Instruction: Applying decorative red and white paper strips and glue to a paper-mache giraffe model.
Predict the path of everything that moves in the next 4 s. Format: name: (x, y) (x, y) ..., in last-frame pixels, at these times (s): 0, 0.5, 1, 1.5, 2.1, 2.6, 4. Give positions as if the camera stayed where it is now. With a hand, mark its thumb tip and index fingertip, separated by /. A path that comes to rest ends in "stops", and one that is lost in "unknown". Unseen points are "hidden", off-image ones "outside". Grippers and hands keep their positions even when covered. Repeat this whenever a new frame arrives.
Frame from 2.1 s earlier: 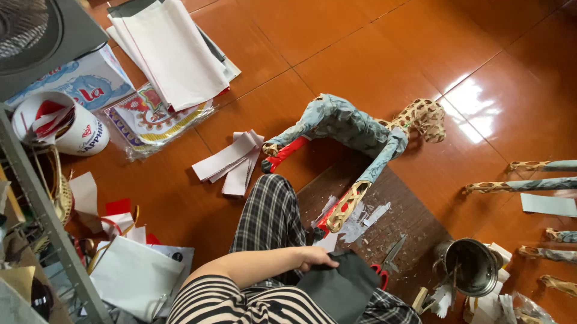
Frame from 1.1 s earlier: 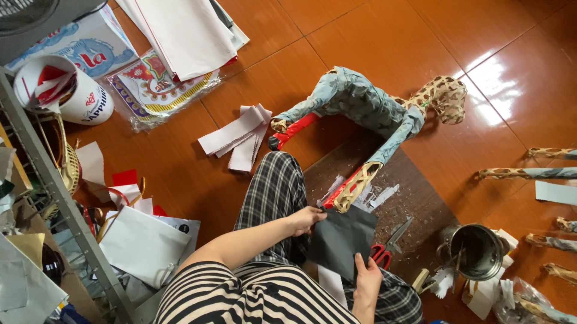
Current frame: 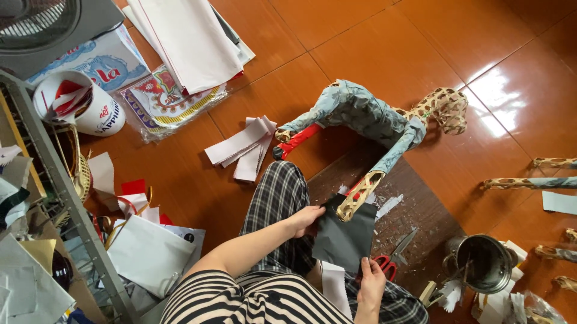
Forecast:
black paper sheet: (344, 236) (342, 233) (343, 230) (341, 228) (337, 222) (346, 203) (351, 225)
left hand: (326, 209)/(331, 214) (333, 220)/(337, 221) (333, 218)/(336, 219) (329, 215)/(337, 222) (327, 210)/(337, 220) (331, 203)/(343, 218) (360, 215)/(349, 197)
right hand: (366, 257)/(362, 260) (361, 252)/(363, 250) (359, 250)/(363, 245) (366, 252)/(369, 245) (342, 257)/(360, 235) (351, 232)/(358, 229) (359, 217)/(363, 215)

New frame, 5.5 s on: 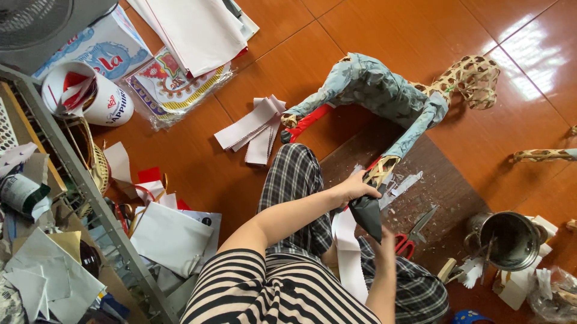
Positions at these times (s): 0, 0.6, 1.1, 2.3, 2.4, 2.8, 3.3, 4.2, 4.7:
black paper sheet: (367, 212) (368, 204) (365, 202) (362, 201) (359, 201) (362, 195) (360, 192) (357, 193) (357, 202)
red and white paper strip: (349, 255) (349, 255) (349, 255) (349, 255) (349, 255) (343, 238) (351, 236) (379, 235) (458, 287)
left hand: (380, 194)/(374, 179) (380, 193)/(373, 176) (384, 196)/(387, 180) (385, 196)/(379, 188) (382, 194)/(378, 185) (382, 191)/(381, 180) (378, 185)/(377, 171) (377, 188)/(373, 178) (376, 197)/(373, 188)
right hand: (366, 224)/(364, 220) (375, 202)/(372, 203) (379, 196)/(381, 196) (378, 184)/(380, 189) (381, 185)/(379, 188) (346, 214)/(368, 207) (359, 208)/(370, 211) (401, 218)/(403, 217) (500, 233)/(502, 236)

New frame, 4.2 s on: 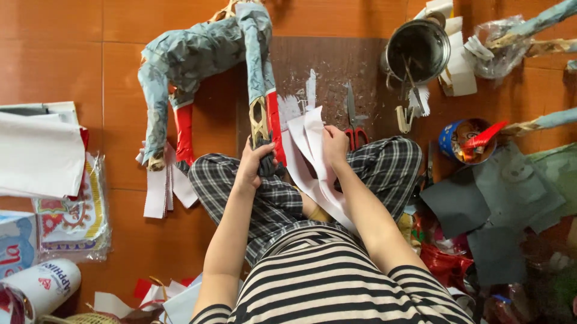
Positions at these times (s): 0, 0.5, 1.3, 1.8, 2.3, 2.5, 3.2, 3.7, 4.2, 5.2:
paper-mache giraffe model: (207, 50) (215, 50) (215, 55) (216, 52) (220, 63) (220, 63) (220, 63) (220, 63) (222, 66) (214, 55)
black paper sheet: (266, 162) (273, 168) (277, 166) (271, 162) hidden hidden hidden hidden hidden hidden
red and white paper strip: (321, 162) (396, 145) (388, 111) (317, 132) (311, 129) (314, 125) (319, 132) (323, 132) (322, 134) (309, 145)
left hand: (273, 144)/(265, 136) (280, 149)/(274, 143) (284, 144)/(279, 137) (259, 128)/(269, 125) (247, 147)/(259, 148) (256, 145)/(258, 149) (260, 147)/(262, 151) (269, 151)/(266, 141) (289, 150)/(276, 139) (291, 167)/(257, 143)
right hand: (325, 129)/(326, 126) (388, 69)/(392, 69) (392, 71)/(392, 62) (273, 150)/(264, 136) (271, 159)/(258, 145) (295, 156)/(295, 161) (297, 147)/(295, 142) (295, 148)/(293, 146) (292, 152)/(292, 156) (271, 148)/(264, 139)

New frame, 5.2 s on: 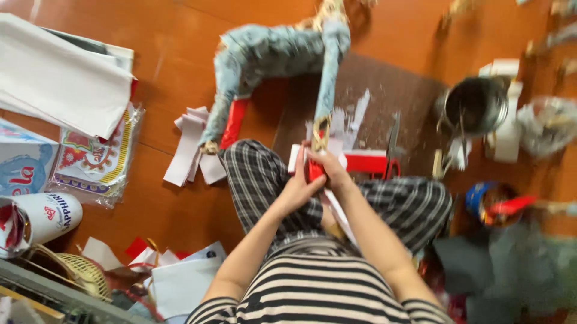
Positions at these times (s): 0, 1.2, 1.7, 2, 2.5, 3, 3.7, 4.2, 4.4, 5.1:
paper-mache giraffe model: (281, 50) (292, 63) (287, 64) (292, 60) (295, 57) (297, 50) (292, 54) (292, 49) (289, 49) (290, 60)
red and white paper strip: (352, 162) (352, 151) (370, 156) (363, 163) (335, 168) (327, 159) (307, 108) (338, 139) (356, 139) (323, 149)
left hand: (323, 176)/(299, 144) (336, 170)/(332, 155) (333, 172)/(320, 156) (335, 170)/(323, 158) (331, 168)/(324, 155) (342, 183)/(310, 142) (348, 122)/(354, 94) (336, 151)/(329, 133) (333, 155)/(323, 138) (337, 163)/(312, 134)
right hand: (309, 153)/(305, 142) (348, 153)/(343, 151) (413, 153)/(406, 148) (429, 157)/(419, 166) (322, 144)/(318, 155) (324, 137)/(317, 137) (322, 151)/(329, 133) (351, 131)/(344, 126) (390, 130)/(385, 125) (326, 122)/(317, 130)

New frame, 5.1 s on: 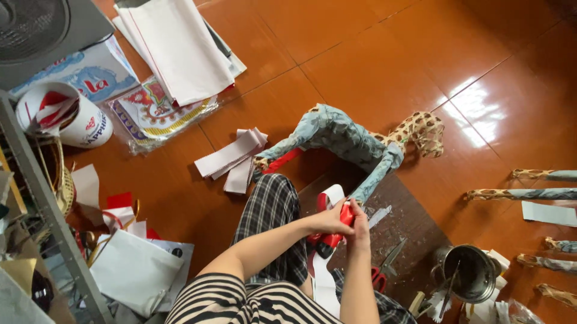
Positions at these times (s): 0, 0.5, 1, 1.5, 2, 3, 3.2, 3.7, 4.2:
red and white paper strip: (341, 216) (341, 214) (391, 215) (365, 215) (344, 210) (345, 216) (332, 228) (326, 228) (323, 226)
left hand: (351, 233)/(341, 199) (356, 197)/(356, 166) (368, 218)/(380, 188) (355, 220)/(348, 187) (357, 235)/(352, 196) (359, 206)/(351, 183) (355, 209)/(350, 192) (358, 195)/(349, 177) (351, 195)/(348, 189)
right hand: (354, 199)/(342, 200) (359, 203)/(354, 202) (367, 215)/(367, 209) (362, 224)/(355, 225) (362, 201)/(346, 199) (369, 215)/(369, 213) (368, 208)/(363, 207) (359, 192)/(353, 188) (410, 255)/(414, 252)

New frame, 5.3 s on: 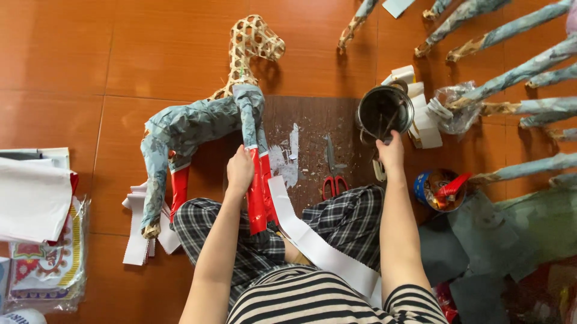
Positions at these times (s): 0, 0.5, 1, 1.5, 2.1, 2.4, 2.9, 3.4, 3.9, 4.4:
paper-mache giraffe model: (203, 121) (193, 123) (191, 124) (195, 120) (192, 121) (188, 122) (188, 125) (178, 130) (186, 125) (179, 129)
black paper sheet: (258, 236) (258, 236) (258, 236) (258, 236) (258, 236) (258, 236) (258, 236) (248, 233) stops
red and white paper strip: (256, 193) (256, 195) (256, 184) (257, 185) (255, 184) (256, 188) (262, 199) (252, 201) (251, 178) (242, 185)
thin glue applicator stick: (388, 133) (387, 136) (299, 167) (233, 175) (235, 156) (321, 112) (333, 130) (344, 147) stops
left hand: (246, 148)/(244, 146) (247, 148)/(244, 150) (234, 142)/(240, 135) (220, 145)/(237, 137) (216, 145)/(239, 136) (244, 144)/(237, 134) (255, 153)/(237, 135) (257, 151)/(248, 127) (258, 134)/(261, 139) (235, 155)/(203, 135)
right hand: (376, 139)/(392, 127) (387, 142)/(394, 133) (320, 160)/(316, 153) (274, 178)/(269, 172) (273, 164)/(268, 158) (341, 132)/(340, 119) (330, 144)/(333, 134) (251, 192)/(239, 200) (244, 203)/(236, 199) (246, 200)/(243, 204)

